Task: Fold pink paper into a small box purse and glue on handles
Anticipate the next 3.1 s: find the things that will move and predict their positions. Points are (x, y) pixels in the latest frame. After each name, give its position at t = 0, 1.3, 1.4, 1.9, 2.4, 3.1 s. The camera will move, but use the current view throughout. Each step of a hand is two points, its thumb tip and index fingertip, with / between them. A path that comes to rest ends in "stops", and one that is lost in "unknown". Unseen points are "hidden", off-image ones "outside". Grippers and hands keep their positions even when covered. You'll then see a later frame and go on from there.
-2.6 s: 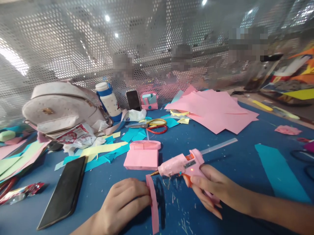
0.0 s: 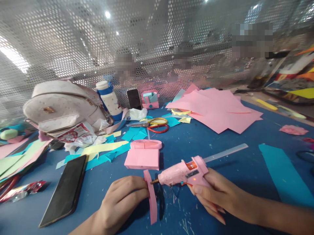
pink hot glue gun: (188, 174) (189, 182) (189, 183) (190, 187) stops
narrow pink paper strip: (152, 195) (149, 188) (149, 187) (148, 185) (147, 183) (146, 182)
left hand: (141, 193)/(151, 195) (139, 184)/(146, 187) (139, 184)/(146, 185) (139, 180)/(146, 183) stops
right hand: (190, 185)/(190, 192) (191, 193)/(193, 195) (192, 194)/(192, 195) (191, 198)/(185, 195) (191, 204)/(188, 208) (191, 198)/(198, 209)

